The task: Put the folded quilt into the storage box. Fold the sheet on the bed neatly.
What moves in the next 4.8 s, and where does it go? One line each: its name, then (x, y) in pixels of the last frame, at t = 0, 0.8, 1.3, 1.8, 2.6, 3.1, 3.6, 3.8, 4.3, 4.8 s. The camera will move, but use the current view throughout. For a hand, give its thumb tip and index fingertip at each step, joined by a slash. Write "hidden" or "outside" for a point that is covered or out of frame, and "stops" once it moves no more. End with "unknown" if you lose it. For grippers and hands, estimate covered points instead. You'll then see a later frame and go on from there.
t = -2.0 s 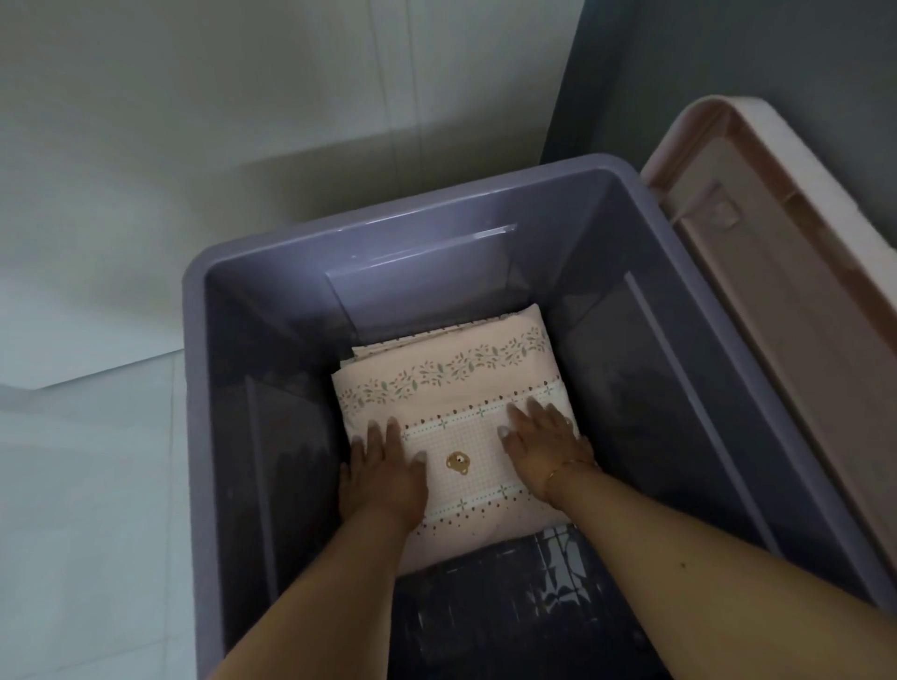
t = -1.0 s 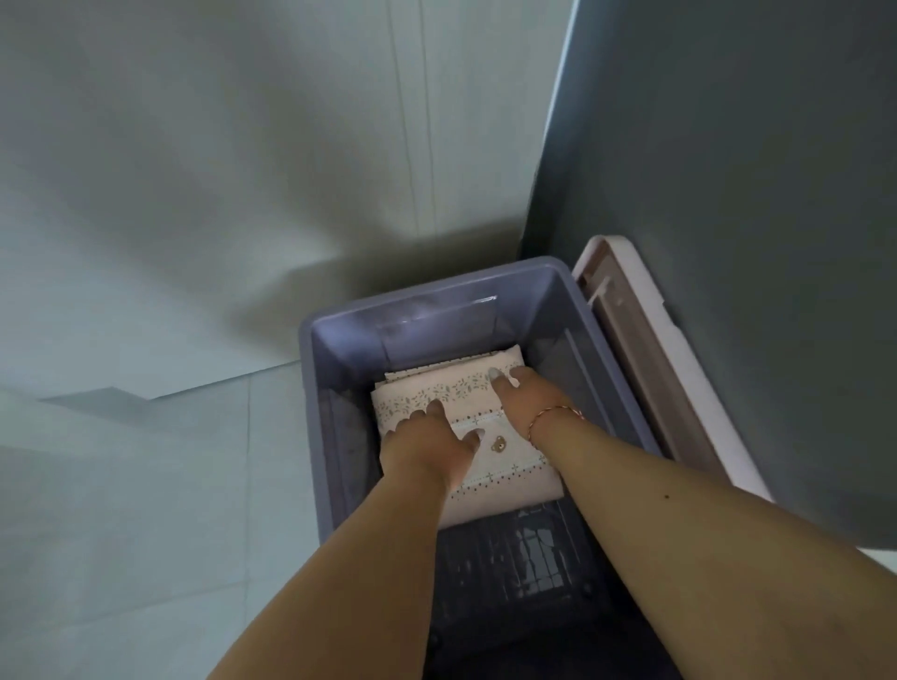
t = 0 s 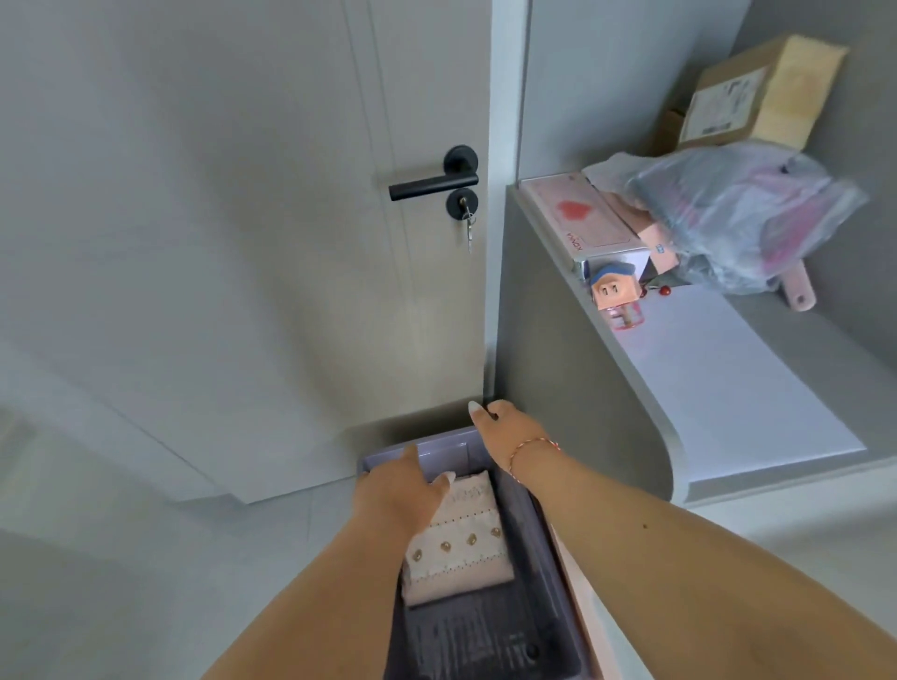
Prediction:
left hand: (444, 465)/(411, 431) (613, 578)/(562, 506) outside outside outside outside outside outside outside unknown
right hand: (475, 404)/(488, 406) (651, 544)/(659, 534) outside unknown

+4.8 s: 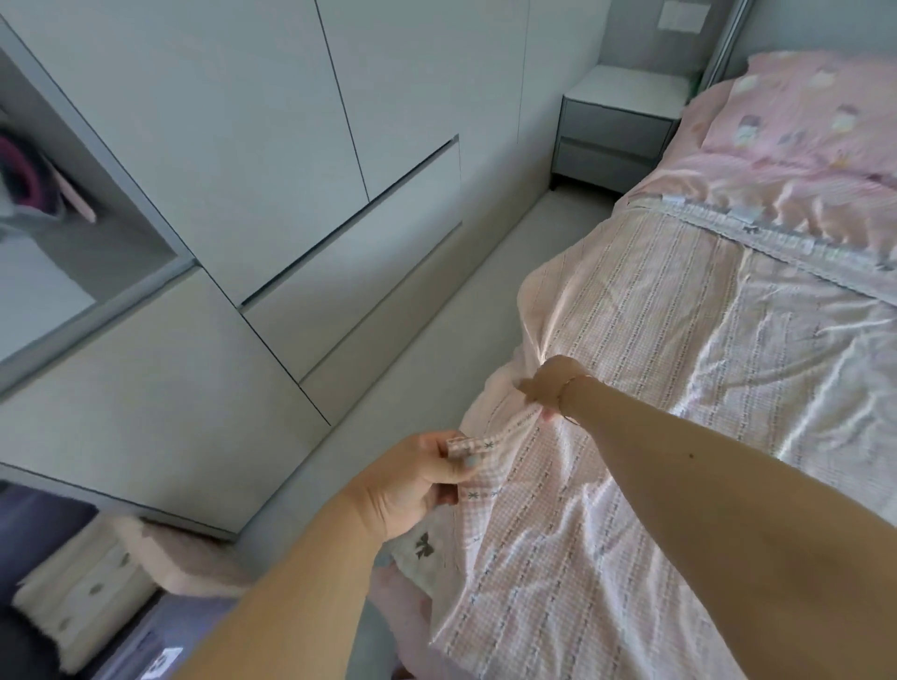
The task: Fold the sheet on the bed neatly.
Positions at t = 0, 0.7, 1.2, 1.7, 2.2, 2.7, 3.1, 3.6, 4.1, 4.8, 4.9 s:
left hand: (490, 465)/(490, 462) outside outside outside unknown
right hand: (521, 384)/(533, 395) (855, 418)/(841, 408) outside outside outside unknown

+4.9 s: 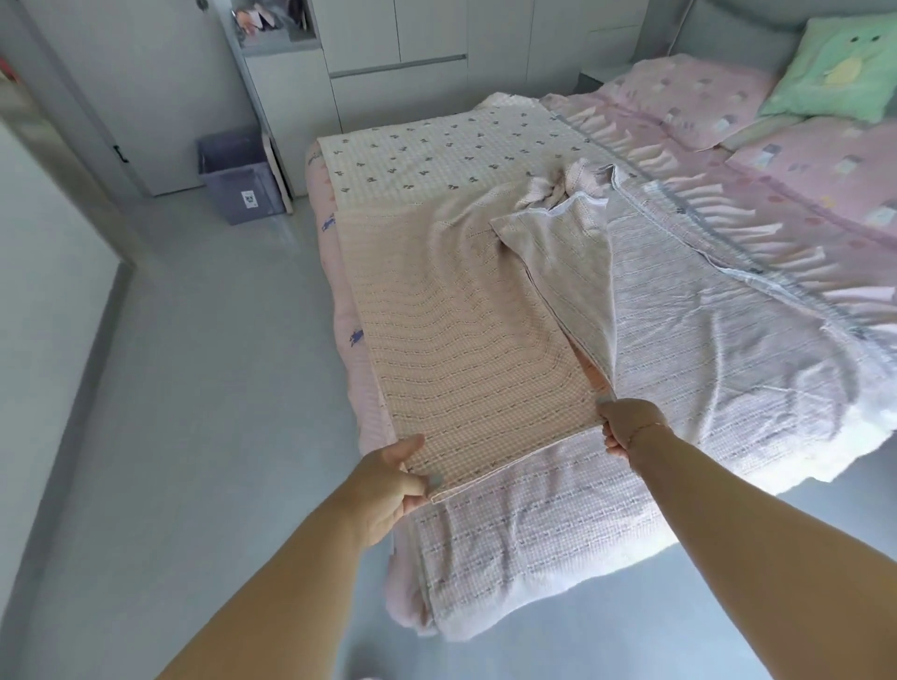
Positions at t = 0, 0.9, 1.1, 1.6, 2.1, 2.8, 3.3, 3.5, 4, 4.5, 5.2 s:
pink striped sheet with lace trim: (554, 344) (682, 491) (685, 520) (566, 367) (566, 367) (566, 367) (566, 367) (545, 361) (554, 350) (564, 346) (577, 333)
left hand: (431, 498)/(425, 444) outside outside outside (569, 509)/(541, 484) (594, 392)/(596, 386) (566, 351)/(568, 365) (571, 342)/(567, 365) (586, 325)/(582, 351) (666, 337)/(658, 349) (691, 330)/(682, 331)
right hand: (597, 405)/(605, 422) (741, 629)/(777, 678) outside (744, 675)/outside (700, 487)/(713, 511) (696, 402)/(701, 416) (667, 357)/(681, 367) (650, 332)/(650, 347) (781, 376)/(791, 391) (768, 322)/(770, 336) (782, 301)/(790, 299)

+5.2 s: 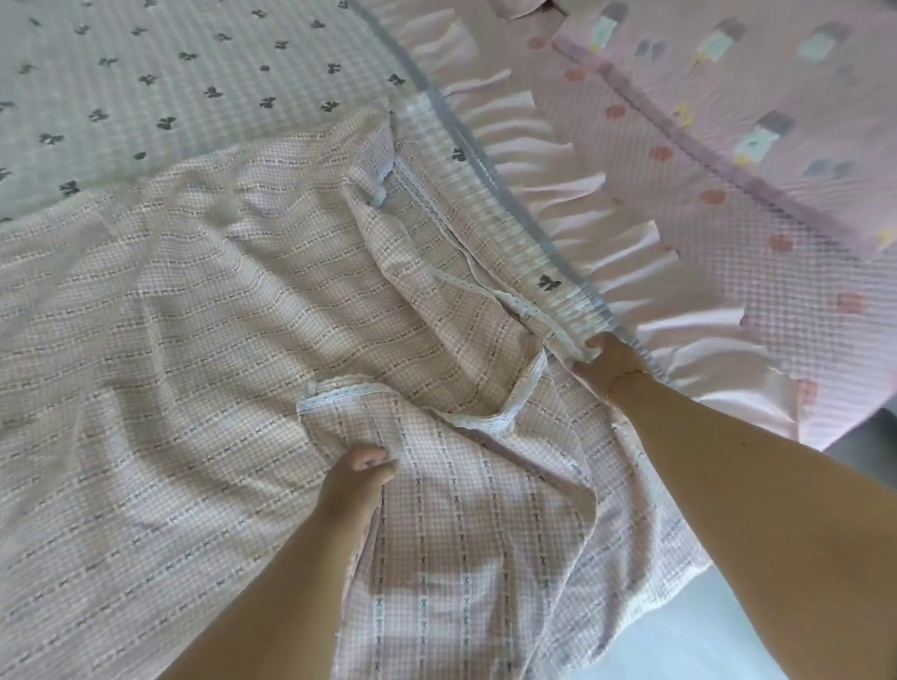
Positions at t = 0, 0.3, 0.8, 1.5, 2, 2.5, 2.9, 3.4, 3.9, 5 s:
pink striped sheet with lace trim: (308, 393) (307, 382) (300, 388) (279, 403) (255, 423) (220, 479) (252, 516) (292, 477) (325, 418) (389, 361)
left hand: (395, 462)/(390, 452) (416, 440)/(415, 430) (424, 441)/(424, 421) (418, 478)/(423, 459) (448, 528)/(463, 500) outside/(662, 661) outside outside (577, 557)/(566, 531) (654, 390)/(638, 392)
right hand: (568, 359)/(587, 343) (561, 351)/(592, 358) (642, 339)/(666, 342) (593, 370)/(615, 392) (705, 421)/(712, 416) (581, 489)/(576, 556) (727, 627)/(771, 639) (794, 637)/(816, 601) (679, 417)/(713, 436) (715, 477)/(693, 489)

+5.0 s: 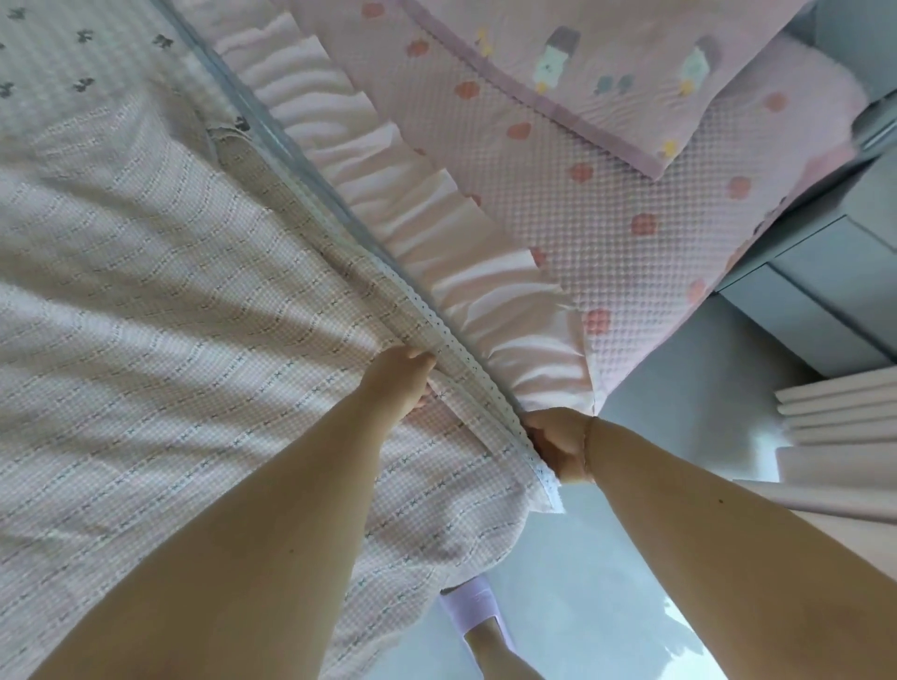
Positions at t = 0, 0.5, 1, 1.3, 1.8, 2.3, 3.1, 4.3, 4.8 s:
pink striped sheet with lace trim: (210, 365) (215, 363) (229, 360) (207, 380) (197, 385) (181, 389) (156, 375) (235, 315) (251, 342)
left hand: (428, 354)/(427, 356) (416, 352)/(421, 346) (422, 343)/(425, 339) (373, 354)/(361, 328) (280, 415)/(276, 412) (281, 409)/(275, 396) (174, 276)/(185, 285) (109, 133)/(112, 139) (126, 154)/(96, 151)
right hand: (509, 426)/(489, 441) (501, 459)/(508, 476) (568, 506)/(548, 485) (489, 328)/(473, 365) (345, 276)/(358, 282) (365, 238)/(357, 227) (282, 197)/(319, 230) outside (188, 124)/(184, 99)

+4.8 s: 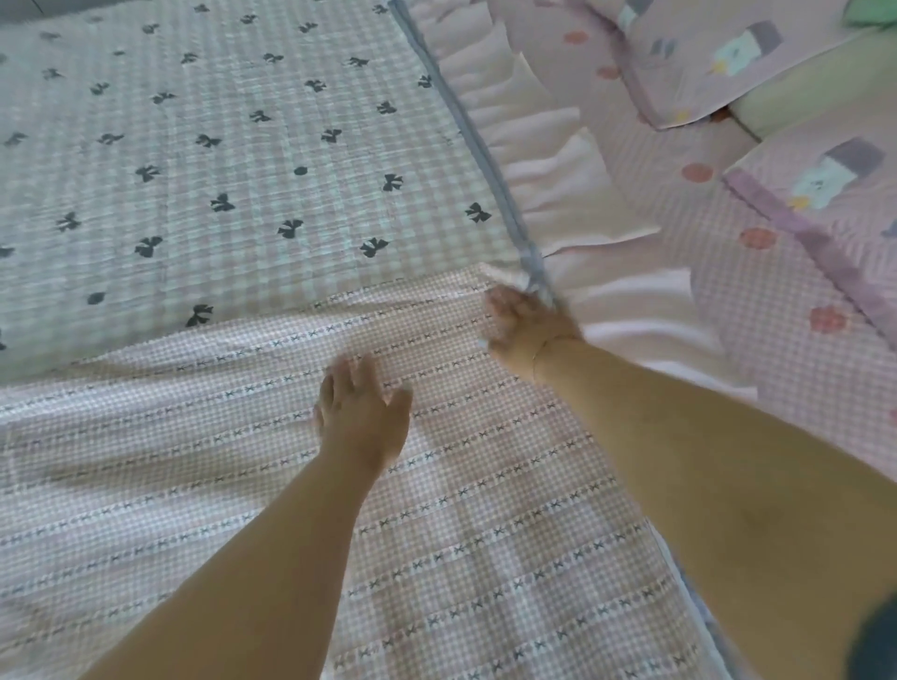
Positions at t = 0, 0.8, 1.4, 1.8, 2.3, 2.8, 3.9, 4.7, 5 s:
pink striped sheet with lace trim: (392, 505) (300, 559) (300, 559) (300, 559) (300, 559) (300, 559) outside hidden hidden
left hand: (401, 378)/(362, 348) (412, 594)/(381, 514) outside outside outside unknown
right hand: (480, 340)/(480, 296) (499, 490)/(517, 430) outside outside outside outside outside unknown

